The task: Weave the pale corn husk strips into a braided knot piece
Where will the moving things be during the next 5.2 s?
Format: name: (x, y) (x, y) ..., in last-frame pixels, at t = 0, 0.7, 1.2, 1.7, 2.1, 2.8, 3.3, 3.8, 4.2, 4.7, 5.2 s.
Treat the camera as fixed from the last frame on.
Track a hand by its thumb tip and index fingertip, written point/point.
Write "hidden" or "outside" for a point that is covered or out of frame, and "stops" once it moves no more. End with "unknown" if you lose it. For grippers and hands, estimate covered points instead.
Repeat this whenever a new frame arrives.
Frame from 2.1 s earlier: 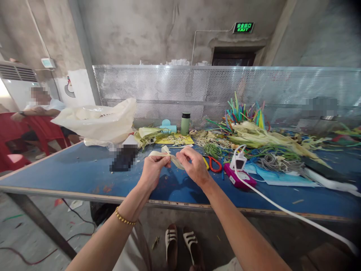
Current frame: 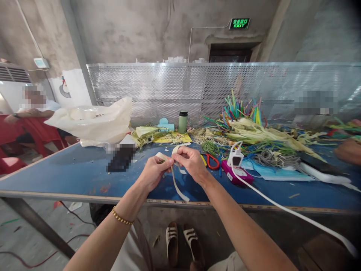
pale corn husk strip knot piece: (171, 159) (168, 157) (168, 158) (168, 157) (171, 162) (169, 160) (170, 160) (169, 156) (168, 156) (168, 156) (166, 153)
left hand: (176, 161)/(174, 164) (172, 156)/(171, 163) (173, 161)/(170, 163) (173, 160)/(170, 161) (179, 166)/(174, 170) (176, 163)/(172, 167) (176, 162)/(172, 166) (170, 155)/(171, 161) (174, 158)/(172, 162) (175, 159)/(172, 163) (168, 154)/(168, 156)
right hand: (172, 155)/(176, 160) (170, 158)/(175, 165) (171, 161)/(173, 163) (171, 160)/(175, 164) (165, 157)/(165, 160) (164, 154)/(166, 157) (166, 148)/(167, 153) (166, 150)/(172, 155) (167, 150)/(174, 156) (168, 149)/(174, 155) (177, 142)/(177, 149)

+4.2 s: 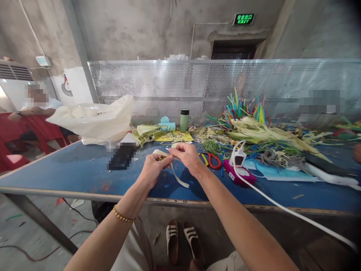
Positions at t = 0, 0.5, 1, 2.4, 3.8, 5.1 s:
left hand: (175, 157)/(173, 161) (176, 158)/(173, 162) (169, 153)/(169, 154) (168, 153)/(168, 154) (169, 154)/(167, 154) (176, 161)/(172, 164)
right hand: (168, 149)/(175, 154) (170, 147)/(175, 154) (178, 141)/(178, 148) (170, 149)/(170, 150) (166, 152)/(168, 157) (169, 148)/(171, 155)

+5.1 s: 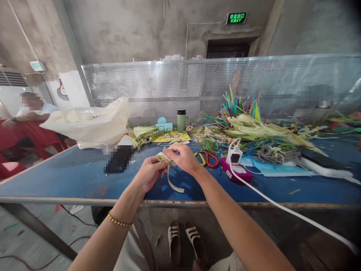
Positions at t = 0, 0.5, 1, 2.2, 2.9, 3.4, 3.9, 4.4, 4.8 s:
pale corn husk strip knot piece: (168, 159) (167, 153) (164, 154) (163, 153) (163, 154) (162, 153) (165, 153) stops
left hand: (171, 162)/(169, 165) (167, 156)/(168, 159) (165, 156)/(165, 156) (167, 157)/(166, 159) (166, 158)/(165, 162) (165, 155)/(163, 158) (167, 157)/(166, 160) (167, 155)/(166, 161) (170, 158)/(166, 161)
right hand: (165, 149)/(167, 156) (168, 147)/(169, 150) (166, 154)/(166, 156) (171, 145)/(169, 148) (166, 154)/(168, 157) (163, 155)/(165, 155) (168, 148)/(167, 155) (164, 150)/(167, 153) (165, 151)/(167, 154)

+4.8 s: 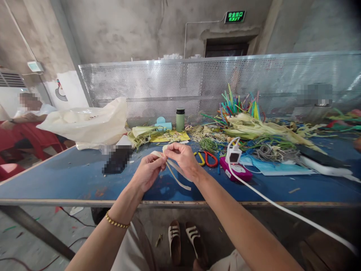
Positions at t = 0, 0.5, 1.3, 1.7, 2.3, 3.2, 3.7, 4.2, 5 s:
pale corn husk strip knot piece: (165, 155) (171, 164) (171, 161) (171, 157) (163, 153) (160, 155) (158, 154) (156, 154) (154, 154)
left hand: (168, 158)/(165, 162) (175, 166)/(170, 170) (174, 164)/(173, 168) (173, 163)/(173, 165) (165, 159)/(164, 159) (163, 155)/(163, 157) (163, 153)/(160, 155) (160, 149)/(155, 151) (162, 153)/(156, 153)
right hand: (164, 152)/(166, 154) (161, 157)/(164, 158) (166, 149)/(171, 153) (167, 147)/(170, 151) (165, 153)/(166, 154) (166, 156)/(163, 159) (175, 153)/(166, 150) (163, 163)/(159, 160) (157, 162)/(157, 165)

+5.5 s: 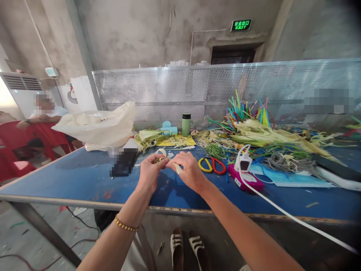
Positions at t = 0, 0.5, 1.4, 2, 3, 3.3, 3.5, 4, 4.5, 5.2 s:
pale corn husk strip knot piece: (165, 158) (170, 159) (173, 159) (167, 159) (168, 161) (172, 164) (173, 165) (173, 162) stops
left hand: (170, 159)/(165, 159) (173, 161)/(171, 163) (177, 164)/(174, 157) (171, 161)/(166, 156) (168, 166)/(168, 158) (177, 169)/(174, 157) (180, 171)/(176, 156) (180, 166)/(177, 157) (174, 163)/(170, 156) (175, 163)/(168, 156)
right hand: (168, 163)/(168, 168) (173, 159)/(175, 162) (174, 157)/(177, 160) (172, 161)/(174, 165) (173, 161)/(174, 165) (174, 161)/(178, 166) (176, 160)/(180, 165) (177, 160)/(181, 164) (185, 155)/(179, 158) (176, 158)/(176, 158)

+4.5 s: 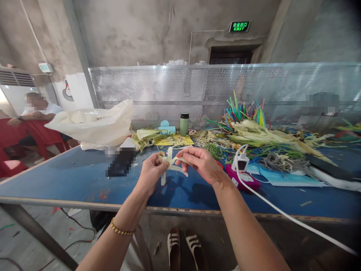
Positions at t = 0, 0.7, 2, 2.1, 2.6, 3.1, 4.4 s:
right hand: (184, 154)/(178, 157) (175, 157)/(174, 158) (174, 161)/(176, 166) (175, 161)/(176, 166) (174, 162)/(174, 166) (170, 166)/(169, 165) (174, 157)/(180, 166)

